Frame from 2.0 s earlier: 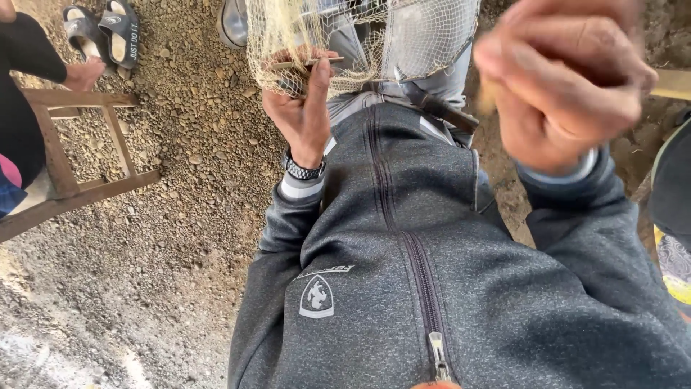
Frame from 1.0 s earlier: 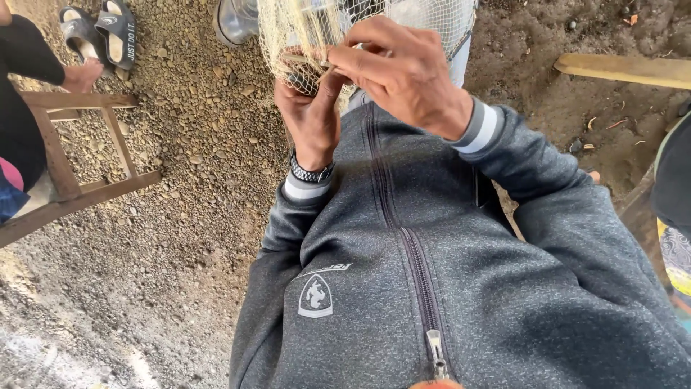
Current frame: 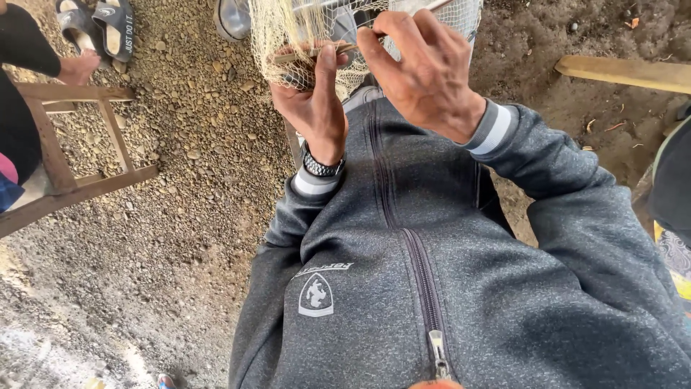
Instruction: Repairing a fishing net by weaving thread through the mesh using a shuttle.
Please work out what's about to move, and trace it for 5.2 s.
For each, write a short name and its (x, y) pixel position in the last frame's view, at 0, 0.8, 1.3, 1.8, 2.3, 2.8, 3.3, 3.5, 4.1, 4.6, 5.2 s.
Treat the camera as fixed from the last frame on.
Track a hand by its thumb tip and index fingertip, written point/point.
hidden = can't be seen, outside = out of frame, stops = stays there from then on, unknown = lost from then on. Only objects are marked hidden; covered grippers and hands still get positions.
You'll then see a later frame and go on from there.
cream mesh fishing net: (313, 30) (318, 32) (321, 28) (334, 34) (339, 41) (340, 42) (337, 37) (338, 34) (332, 34) (332, 36) (341, 33)
pointed netting shuttle with white thread: (373, 39) (385, 51) (391, 56) (406, 75) (379, 168) (379, 195) (409, 84) (426, 23) (366, 48) (364, 57) (401, 163)
flat wooden mesh gauge stick: (313, 53) (316, 54) (320, 53) (322, 59) (328, 87) (334, 86) (338, 76) (329, 69) (331, 69) (338, 72) (341, 62)
left hand: (330, 54)/(334, 62) (330, 56)/(330, 84) (337, 57)/(325, 100) (334, 70)/(336, 68) (337, 92)/(340, 87) (347, 101)/(347, 91) (350, 79)/(355, 80) (333, 74)/(328, 74) (339, 71)/(341, 69) (344, 77)/(341, 71) (352, 71)/(360, 75)
right hand: (376, 24)/(370, 32) (386, 50)/(376, 60) (382, 70)/(380, 77) (419, 112)/(406, 95) (380, 160)/(365, 145) (382, 190)/(368, 159) (454, 110)/(435, 105) (466, 21)/(461, 1) (378, 35)/(369, 33) (377, 39)/(366, 41) (408, 171)/(428, 186)

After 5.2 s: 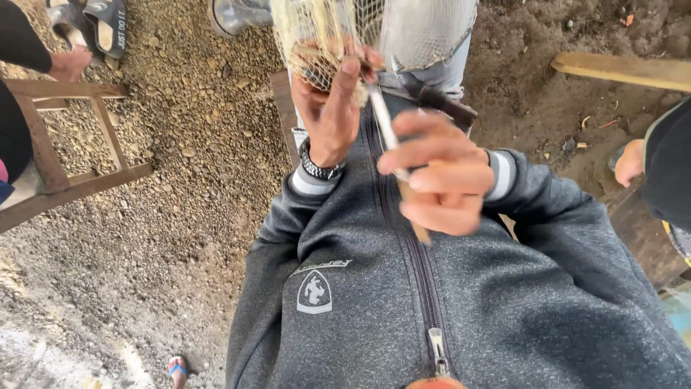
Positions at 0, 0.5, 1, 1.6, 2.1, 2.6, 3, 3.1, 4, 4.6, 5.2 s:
cream mesh fishing net: (337, 32) (340, 34) (339, 40) (340, 35) (339, 31) (313, 27) (314, 28) (321, 29) (324, 28) (319, 30) (329, 35)
pointed netting shuttle with white thread: (397, 162) (391, 166) (386, 169) (373, 142) (377, 69) (403, 50) (419, 47) (401, 64) (358, 55) (361, 59) (342, 119)
flat wooden mesh gauge stick: (337, 62) (336, 69) (329, 88) (334, 73) (336, 75) (329, 60) (316, 57) (314, 60) (325, 64) (325, 65) (327, 71)
left hand: (348, 70)/(356, 74) (342, 76)/(339, 81) (337, 90)/(333, 75) (348, 93)/(331, 71) (332, 84)/(328, 59) (330, 60)/(345, 53) (315, 58)/(330, 53) (313, 60)/(323, 59) (322, 66)/(306, 84) (328, 67)/(333, 70) (339, 76)/(339, 74)
right hand: (404, 170)/(424, 184) (384, 135)/(369, 125) (376, 158)/(367, 143) (365, 125)/(351, 121) (388, 63)/(371, 66) (365, 19)/(341, 28) (420, 33)/(371, 41) (411, 36)/(380, 39) (348, 57)/(343, 48) (368, 67)/(356, 44) (627, 102)/(618, 78)

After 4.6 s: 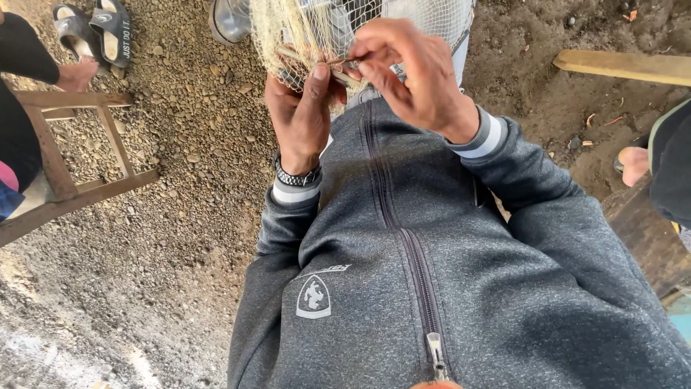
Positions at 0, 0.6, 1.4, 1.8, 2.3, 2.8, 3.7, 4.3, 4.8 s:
cream mesh fishing net: (311, 32) (321, 38) (325, 46) (311, 39) (310, 28) (337, 25) (339, 30) (334, 31) (342, 26)
pointed netting shuttle with white thread: (354, 61) (336, 121) (310, 205) (319, 202) (330, 137) (410, 72) (317, 163) (345, 167) (372, 157)
flat wooden mesh gauge stick: (318, 67) (320, 73) (328, 93) (300, 87) (277, 35) (306, 19) (331, 51) (326, 54) (338, 44)
left hand: (321, 70)/(327, 72) (333, 78)/(333, 76) (280, 98)/(348, 73) (337, 67)/(336, 61) (289, 44)/(286, 41) (313, 27)/(313, 14) (348, 57)/(348, 61) (346, 60)/(329, 47) (343, 50)/(358, 58)
right hand: (360, 68)/(349, 46) (622, 98)/(613, 73) (339, 208)/(308, 193) (339, 201)/(312, 197) (348, 141)/(330, 133) (411, 99)/(402, 90) (335, 164)/(314, 143) (367, 164)/(350, 148) (390, 158)/(375, 139)

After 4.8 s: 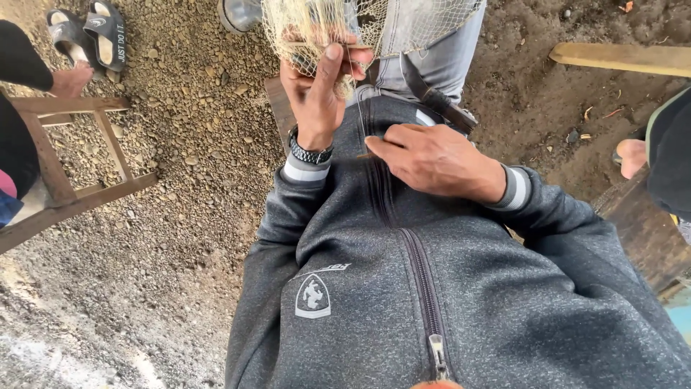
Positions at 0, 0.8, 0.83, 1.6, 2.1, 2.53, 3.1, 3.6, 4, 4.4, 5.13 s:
cream mesh fishing net: (333, 26) (338, 26) (338, 27) (300, 29) (309, 28) (311, 27) (313, 24) (330, 24) (334, 30) stops
pointed netting shuttle with white thread: (367, 157) (358, 145) (358, 145) (360, 19) (345, 33) (346, 33) (367, 14) (405, 102) (365, 130) (365, 143) (355, 150)
flat wooden mesh gauge stick: (329, 44) (336, 48) (336, 49) (310, 44) (313, 49) (314, 48) (317, 52) (323, 46) (316, 59) (318, 65) (323, 70)
left hand: (334, 50)/(350, 57) (354, 55)/(351, 42) (354, 54)/(352, 44) (319, 51)/(325, 44) (326, 54)/(330, 57) (326, 54)/(329, 55) (335, 58)/(336, 55) (332, 43)/(336, 44) (330, 65)/(331, 59) (321, 72)/(328, 70) (331, 72)/(340, 65)
right hand: (385, 157)/(370, 139) (375, 148)/(360, 133) (375, 149)/(360, 134) (371, 8)/(368, 19) (358, 23)/(349, 22) (355, 26)/(345, 25) (344, 39)/(337, 44) (396, 94)/(374, 76) (372, 125)/(357, 112) (374, 141)/(356, 119) (365, 141)/(352, 122)

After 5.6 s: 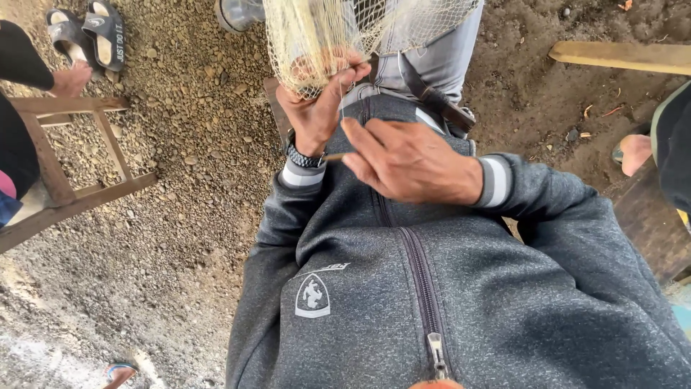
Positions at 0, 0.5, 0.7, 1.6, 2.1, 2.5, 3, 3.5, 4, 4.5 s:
cream mesh fishing net: (329, 35) (309, 33) (309, 33) (314, 30) (312, 26) (324, 27) (326, 29) (336, 31) stops
pointed netting shuttle with white thread: (337, 157) (365, 27) (352, 39) (347, 38) (342, 50) (366, 109) (369, 130) (372, 143) (361, 138) (430, 52)
flat wooden mesh gauge stick: (329, 73) (315, 53) (315, 54) (321, 56) (319, 53) (332, 47) (319, 52) (334, 72) (329, 64) (341, 68)
left hand: (354, 78)/(352, 66) (318, 58)/(322, 61) (315, 58)/(318, 63) (320, 59)/(330, 55) (331, 62)/(338, 65) (336, 51)/(343, 38) (329, 57)/(338, 51) (336, 74)/(348, 66) (330, 66)/(347, 63) (331, 66)/(358, 71)
right hand: (348, 163)/(344, 126) (369, 13)/(364, 21) (364, 18)/(360, 28) (356, 27)/(349, 24) (348, 58)/(336, 34) (375, 133)/(386, 123) (383, 116)/(366, 107) (368, 131)/(352, 120) (358, 118)/(341, 108) (404, 28)/(391, 37)

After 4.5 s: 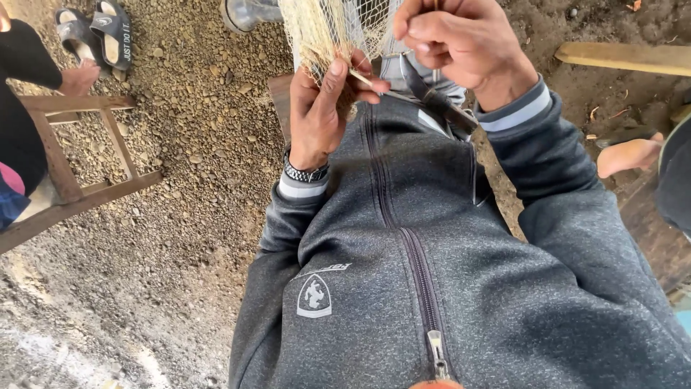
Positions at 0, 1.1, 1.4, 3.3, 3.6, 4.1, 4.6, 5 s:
cream mesh fishing net: (337, 30) (315, 26) (315, 29) (335, 35) (330, 33) (330, 34) (330, 32) (333, 29)
pointed netting shuttle with white thread: (435, 54) (345, 45) (338, 54) (313, 171) (333, 127) (366, 54) (359, 56) (379, 42)
flat wooden mesh gauge stick: (345, 69) (311, 57) (319, 61) (330, 71) (322, 70) (327, 71) (333, 66) (325, 60)
left hand: (336, 67)/(362, 72) (318, 58)/(341, 63) (333, 66)/(326, 90) (328, 81)/(317, 78) (337, 72)/(335, 77) (342, 70)/(340, 67) (345, 71)/(339, 64) (357, 65)/(353, 69)
right hand: (409, 29)/(396, 39) (344, 46)/(339, 40) (346, 47)/(340, 34) (335, 171)/(311, 156) unknown

